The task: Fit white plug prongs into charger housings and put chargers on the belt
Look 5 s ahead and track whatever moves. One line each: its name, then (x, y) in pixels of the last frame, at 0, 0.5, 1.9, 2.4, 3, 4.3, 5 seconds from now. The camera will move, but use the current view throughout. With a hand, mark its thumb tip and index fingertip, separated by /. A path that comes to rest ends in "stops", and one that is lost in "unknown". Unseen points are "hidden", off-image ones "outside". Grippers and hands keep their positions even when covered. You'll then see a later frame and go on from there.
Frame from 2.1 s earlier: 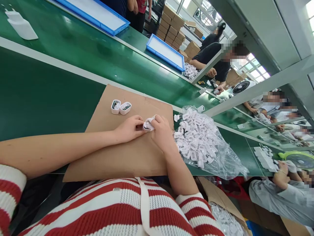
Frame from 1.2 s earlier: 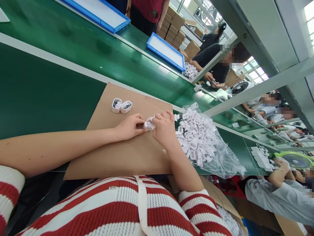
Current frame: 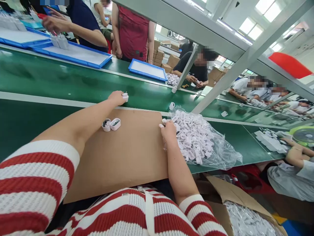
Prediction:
white charger housing: (125, 98) (47, 87) stops
white charger housing: (115, 124) (120, 121) (137, 134) (136, 134) (135, 135) (110, 92) (96, 92)
white charger housing: (172, 106) (172, 106) (172, 106) (172, 106) (172, 106) (172, 106) (128, 94)
white plug prong piece: (126, 95) (41, 82) stops
white plug prong piece: (163, 123) (159, 123) (136, 131) (136, 131) (134, 133) (112, 88) (94, 88)
left hand: (130, 101)/(125, 98) (125, 127)/(119, 124) (142, 138)/(138, 137) (142, 138)/(138, 137) (141, 139)/(135, 139) (114, 97)/(109, 93) (125, 97)/(115, 96)
right hand: (162, 125)/(163, 124) (156, 122)/(158, 116) (146, 133)/(142, 137) (147, 133)/(144, 136) (147, 131)/(144, 134) (172, 128)/(170, 124) (166, 121)/(164, 119)

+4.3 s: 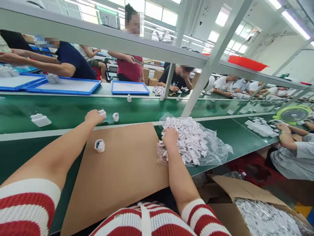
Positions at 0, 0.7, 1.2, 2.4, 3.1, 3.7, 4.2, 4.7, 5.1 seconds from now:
white charger housing: (102, 115) (88, 119) stops
white charger housing: (116, 117) (113, 115) (131, 147) (126, 149) (123, 150) (121, 150) (120, 150) stops
white plug prong piece: (102, 112) (86, 115) stops
white plug prong piece: hidden (155, 133) (141, 142) (145, 143) (134, 147) (132, 148) (130, 147) (127, 148) (126, 148)
left hand: (106, 119)/(101, 117) (116, 117)/(107, 118) (137, 152)/(132, 151) (136, 153)/(135, 150) (136, 153)/(134, 151) (136, 153)/(135, 152) (136, 153)/(134, 153) stops
right hand: (166, 136)/(164, 133) (157, 131)/(156, 129) (146, 138)/(146, 135) (143, 142)/(146, 138) (136, 144)/(136, 140) (136, 146)/(136, 145) (142, 148)/(134, 147) stops

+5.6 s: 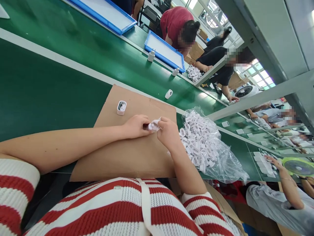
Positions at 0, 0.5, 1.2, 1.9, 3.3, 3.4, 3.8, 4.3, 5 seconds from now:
white charger housing: (152, 127) (165, 128) (133, 96) (73, 35) stops
white charger housing: (169, 94) (169, 94) (169, 94) (176, 87) (155, 127) (153, 127) (152, 127) (153, 128) (146, 80)
white plug prong piece: (154, 125) (167, 127) (134, 92) (68, 23) stops
white plug prong piece: hidden hidden hidden (200, 122) (167, 123) (159, 125) (156, 125) (155, 125) (147, 75)
left hand: (153, 132)/(148, 131) (154, 126)/(153, 120) (138, 71)/(120, 46) (162, 88)/(158, 82) (153, 132)/(150, 126) (153, 131)/(150, 127) (152, 131)/(149, 128) (153, 131)/(147, 129) (145, 82)/(139, 82)
right hand: (160, 129)/(155, 131) (179, 126)/(177, 123) (184, 127)/(183, 127) (182, 118)/(185, 109) (161, 123)/(160, 120) (157, 126)/(154, 122) (155, 127)/(149, 125) (156, 128)/(150, 127) (177, 129)/(178, 122)

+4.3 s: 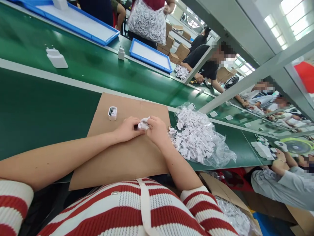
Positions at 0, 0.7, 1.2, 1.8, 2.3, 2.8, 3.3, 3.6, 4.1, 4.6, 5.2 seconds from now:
white charger housing: (112, 113) (112, 113) (114, 112) (130, 122) (140, 128) (139, 130) (140, 129) (139, 129) (131, 124) (118, 79) (105, 76)
white charger housing: (141, 127) (134, 84) (77, 58) stops
white charger housing: hidden hidden (162, 96) (162, 96) (162, 96) (162, 96) (162, 96) (162, 96) (162, 96) (162, 96) (157, 89)
white plug prong piece: (144, 124) (135, 80) (72, 53) stops
white plug prong piece: hidden (168, 124) (155, 116) (153, 120) (144, 123) (143, 127) (143, 127) (141, 126) (131, 121) (116, 75) (103, 70)
left hand: (146, 131)/(141, 130) (134, 87)/(129, 87) (117, 114)/(126, 100) (132, 121)/(129, 121) (142, 133)/(139, 129) (143, 134)/(139, 133) (143, 133)/(139, 133) (142, 133)/(139, 131) (141, 128)/(140, 123) (130, 82)/(123, 79) (146, 90)/(144, 87)
right hand: (149, 128)/(144, 128) (172, 127)/(171, 120) (165, 119)/(165, 115) (160, 121)/(159, 117) (147, 123)/(148, 121) (146, 127)/(141, 123) (149, 130)/(143, 130) (147, 127)/(141, 126) (143, 125)/(142, 118) (181, 126)/(181, 124) (180, 123)/(183, 116)

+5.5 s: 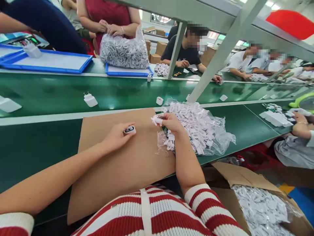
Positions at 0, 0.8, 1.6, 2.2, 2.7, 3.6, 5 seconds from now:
white charger housing: (130, 130) (113, 142) (101, 147) (122, 145) (135, 133) (95, 98) outside
white charger housing: (159, 101) (159, 101) (159, 101) (159, 101) (159, 101) (159, 101) (127, 120)
white plug prong piece: (156, 120) (102, 140) (104, 143) (125, 139) (137, 131) (91, 94) outside
clear plastic bag of white plug prongs: (196, 129) (196, 129) (196, 129) (196, 129) (196, 129) (196, 129) (188, 128)
left hand: (134, 133)/(135, 124) (135, 141)/(133, 139) (134, 142)/(132, 142) (132, 141)/(133, 131) (127, 138)/(125, 137) (93, 101)/(89, 104) (125, 124)/(120, 118)
right hand: (154, 121)/(154, 120) (136, 134)/(134, 133) (139, 137)/(134, 141) (133, 136)/(130, 134) (128, 134)/(127, 131) (125, 145)/(129, 127) (178, 142)/(187, 132)

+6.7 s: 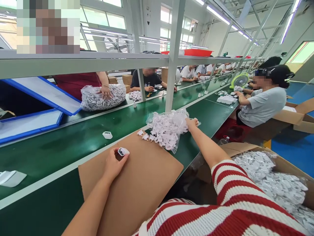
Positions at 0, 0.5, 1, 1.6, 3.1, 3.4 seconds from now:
white charger housing: (123, 152) (125, 146) (121, 151) (119, 155) (116, 155) (105, 157)
clear plastic bag of white plug prongs: (169, 128) (165, 129) (162, 128) (160, 124) (189, 127) (190, 124)
left hand: (128, 154)/(120, 150) (128, 154)/(121, 150) (128, 154)/(121, 150) (128, 154)/(122, 150) (129, 155)/(122, 151) (120, 151)/(111, 150)
right hand: (185, 119)/(193, 118) (175, 117)/(177, 118) (172, 103)/(172, 102) (163, 102)/(164, 101) (205, 114)/(210, 108) (156, 126)/(151, 122)

